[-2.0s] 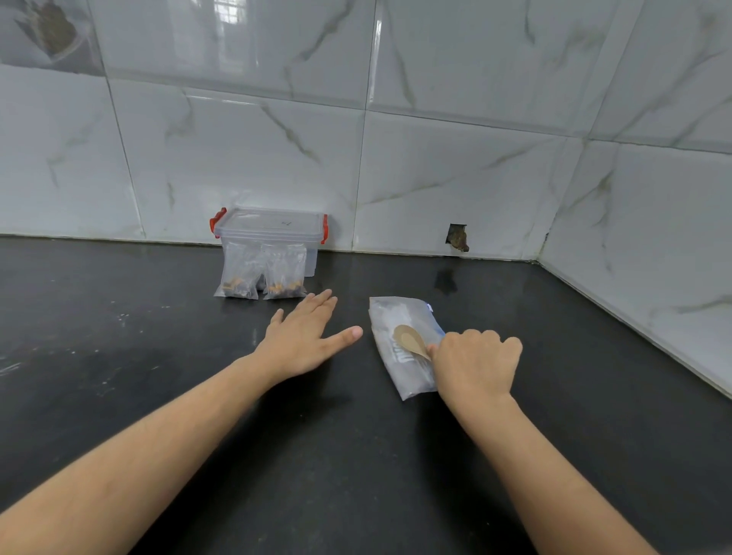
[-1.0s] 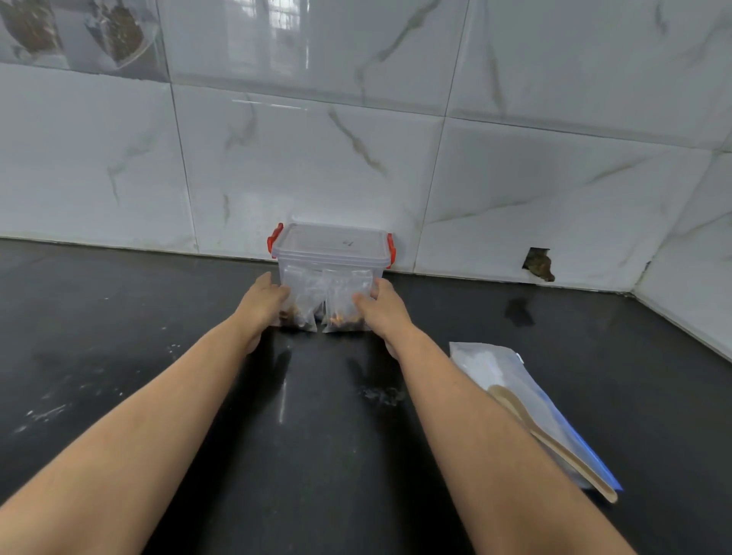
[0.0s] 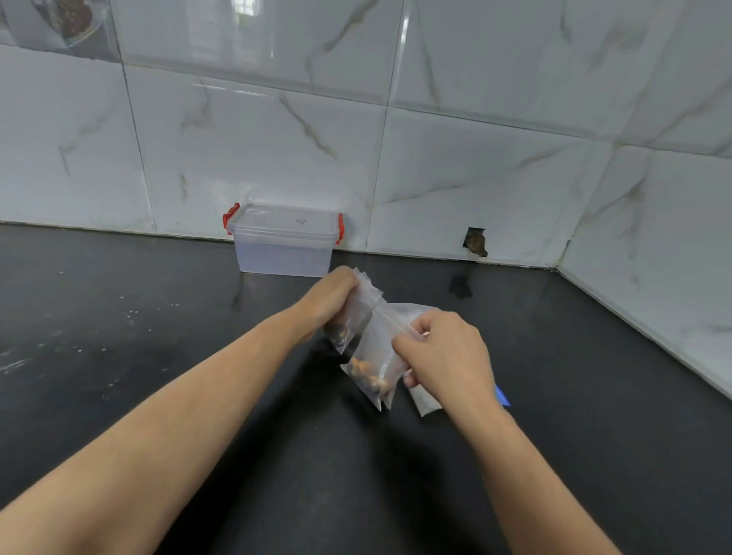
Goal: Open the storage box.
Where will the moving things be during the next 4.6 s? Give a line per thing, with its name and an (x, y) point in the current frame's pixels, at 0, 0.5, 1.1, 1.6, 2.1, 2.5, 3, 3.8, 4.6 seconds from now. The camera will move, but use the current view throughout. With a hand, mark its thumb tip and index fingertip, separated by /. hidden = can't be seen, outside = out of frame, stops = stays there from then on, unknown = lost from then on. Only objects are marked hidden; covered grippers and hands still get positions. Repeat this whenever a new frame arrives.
clear storage box with red latches: (285, 248) (285, 248) (285, 248) (286, 248) (274, 262) (237, 344) (232, 443) (233, 448) (245, 445)
clear plastic box lid: (285, 221) (285, 221) (285, 221) (287, 218) (275, 228) (236, 291) (235, 373) stops
small clear bags of nuts: (352, 314) (379, 337) (384, 332) stops
small clear bags of nuts: (380, 358) (411, 373) (388, 386) stops
left hand: (357, 276)/(366, 289) (387, 286)/(394, 289) (293, 253)/(298, 259) (242, 219)/(218, 213) (221, 216)/(225, 214) (141, 302)/(148, 299) (131, 358)/(137, 399) (102, 382)/(107, 317) (223, 448)/(222, 423)
right hand: (414, 347)/(413, 354) (440, 345)/(469, 366) (324, 280)/(334, 268) (313, 223)/(345, 214) (312, 231)/(329, 238) (312, 318)/(308, 316) (346, 340)/(373, 397) (373, 349)/(376, 360) (252, 426)/(267, 407)

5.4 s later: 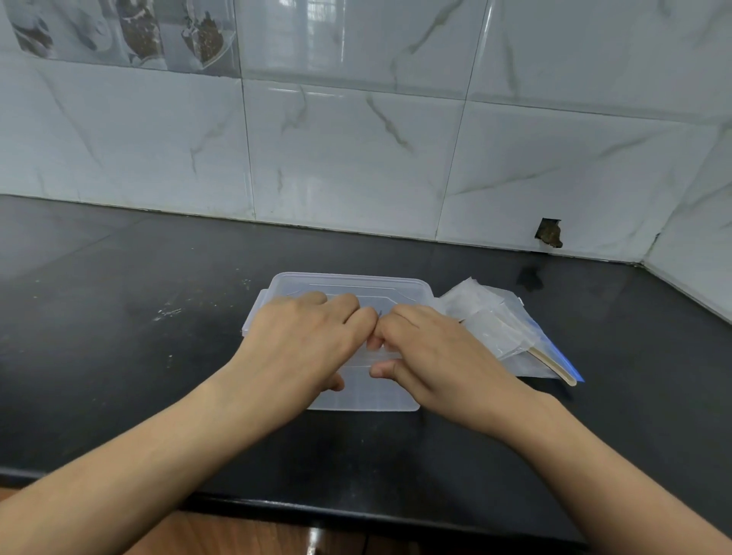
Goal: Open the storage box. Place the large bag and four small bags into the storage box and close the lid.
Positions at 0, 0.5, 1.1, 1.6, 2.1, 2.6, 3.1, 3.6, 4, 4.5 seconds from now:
clear storage box with red latches: (357, 375) (348, 373) (348, 368) (352, 361) stops
clear plastic box lid: (349, 307) (349, 312) (366, 311) (362, 252) (336, 265) (360, 282) stops
large clear bag with blue zipper: (524, 332) (524, 332) (524, 332) (524, 332) (524, 332) (524, 332) (539, 316) (564, 284) (567, 224) (379, 278)
left hand: (309, 423)/(338, 350) (455, 380)/(481, 315) (462, 296)/(469, 279) (404, 194)/(420, 204) (344, 245)/(356, 232) (406, 260)/(413, 260) (462, 291)/(468, 290) (456, 282)/(461, 277) (453, 223)/(440, 210) (327, 258)/(337, 249)
right hand: (370, 369)/(373, 349) (417, 408)/(438, 320) (382, 375)/(428, 341) (419, 246)/(430, 233) (402, 280)/(401, 285) (477, 271)/(472, 279) (521, 336)/(538, 341) (557, 288)/(555, 287) (551, 229)/(554, 217) (409, 259)/(390, 255)

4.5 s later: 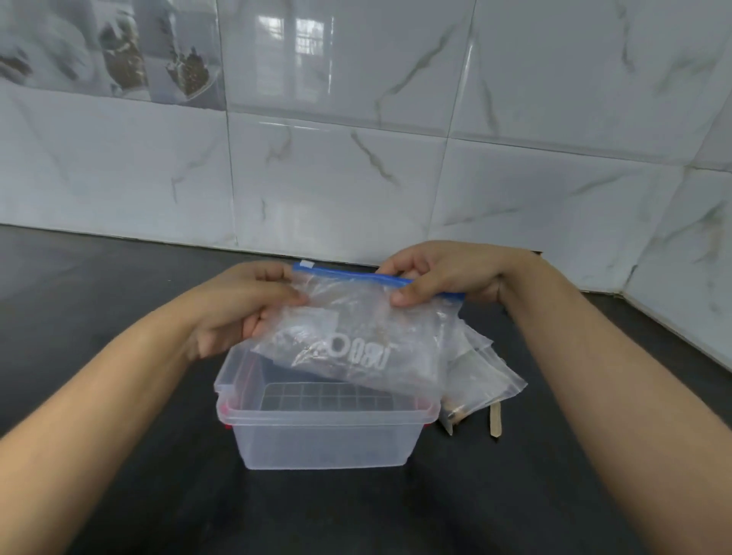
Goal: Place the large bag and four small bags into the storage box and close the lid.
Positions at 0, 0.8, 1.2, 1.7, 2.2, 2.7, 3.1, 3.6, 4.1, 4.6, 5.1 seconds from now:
large clear bag with blue zipper: (360, 332) (346, 373) (341, 390) (353, 394) stops
small clear bags of nuts: (467, 340) (467, 340) (467, 340) (467, 340) (467, 340) (449, 347) (441, 340) (415, 281) (337, 314) (310, 371) (323, 383)
small clear bags of nuts: (477, 385) (477, 385) (477, 385) (477, 385) (468, 387) (464, 389) (474, 381) (480, 317) (416, 313) (375, 369) (361, 381)
left hand: (307, 302)/(318, 290) (310, 365)/(329, 330) (294, 363)/(302, 359) (330, 330)/(326, 328) (438, 325)/(482, 307) (452, 343)/(465, 338) (441, 340)/(449, 333) (418, 259)/(447, 241) (340, 284)/(356, 288) (321, 353)/(332, 339) (319, 363)/(314, 358)
right hand: (392, 302)/(374, 297) (393, 323)/(377, 314) (395, 346)/(388, 361) (393, 335)/(375, 318) (471, 356)/(501, 367) (479, 377)/(485, 368) (494, 362)/(483, 363) (493, 285)/(488, 298) (426, 274)/(413, 280) (392, 320)/(386, 334) (373, 373)/(360, 357)

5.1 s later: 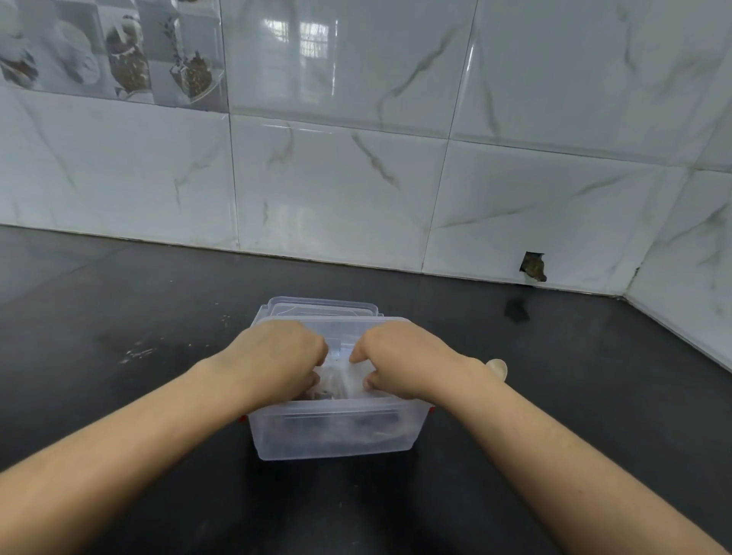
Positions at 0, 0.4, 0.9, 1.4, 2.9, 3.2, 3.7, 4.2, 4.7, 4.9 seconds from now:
clear plastic box lid: (325, 316) (325, 316) (325, 316) (316, 302) (306, 360) (313, 357) (321, 350) stops
wooden spoon: (496, 371) (496, 371) (496, 371) (496, 371) (496, 371) (496, 371) (496, 371) (496, 371) (495, 389) (494, 394)
small clear bags of nuts: (323, 383) (324, 386) (306, 381) (306, 381) hidden hidden hidden hidden hidden hidden
left hand: (318, 364)/(313, 358) (315, 360)/(294, 372) (272, 270)/(260, 290) (254, 324)/(261, 326) (247, 351)/(252, 330) (253, 358)/(257, 329) (264, 337)/(269, 332) (264, 329)/(233, 375) (255, 323)/(226, 351) (253, 324)/(229, 348)
right hand: (372, 374)/(360, 358) (369, 384)/(372, 391) (397, 276)/(390, 286) (388, 332)/(388, 334) (428, 352)/(390, 336) (430, 356)/(400, 352) (423, 332)/(407, 318) (420, 343)/(417, 385) (426, 337)/(450, 367) (434, 338)/(442, 361)

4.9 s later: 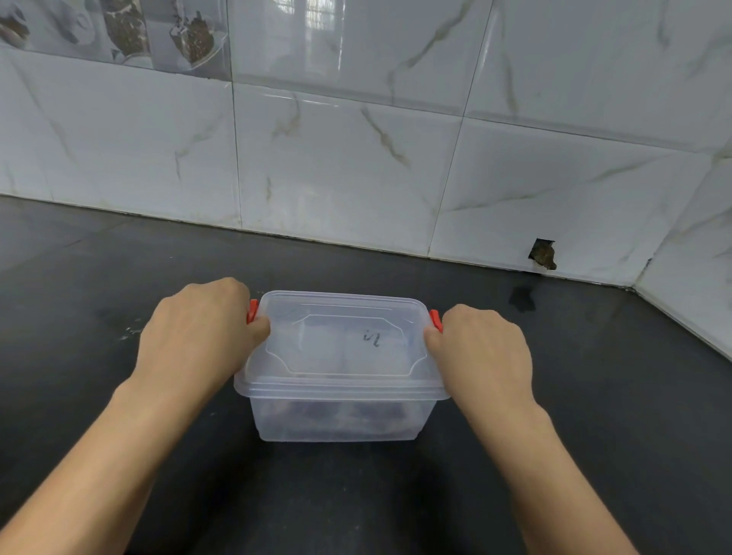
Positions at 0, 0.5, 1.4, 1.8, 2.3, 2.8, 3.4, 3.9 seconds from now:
clear storage box with red latches: (342, 400) (343, 398) (363, 378) (360, 377) (371, 302) (375, 274) (379, 266) (377, 265)
clear plastic box lid: (343, 340) (344, 339) (363, 327) (365, 324) (375, 261) (379, 236) (381, 230) (379, 227)
wooden spoon: (504, 389) (503, 395) (385, 316) (392, 225) stops
left hand: (256, 304)/(231, 328) (283, 332)/(260, 308) (339, 371)/(288, 274) (342, 387)/(321, 275) (356, 281)/(332, 236) (358, 253)/(342, 221) (362, 246)/(344, 217) (363, 244)/(343, 213)
right hand: (445, 324)/(453, 348) (492, 349)/(507, 379) (431, 315)/(425, 329) (393, 375)/(417, 289) (392, 288)/(412, 245) (391, 258)/(410, 227) (392, 251)/(410, 216) (392, 249)/(411, 211)

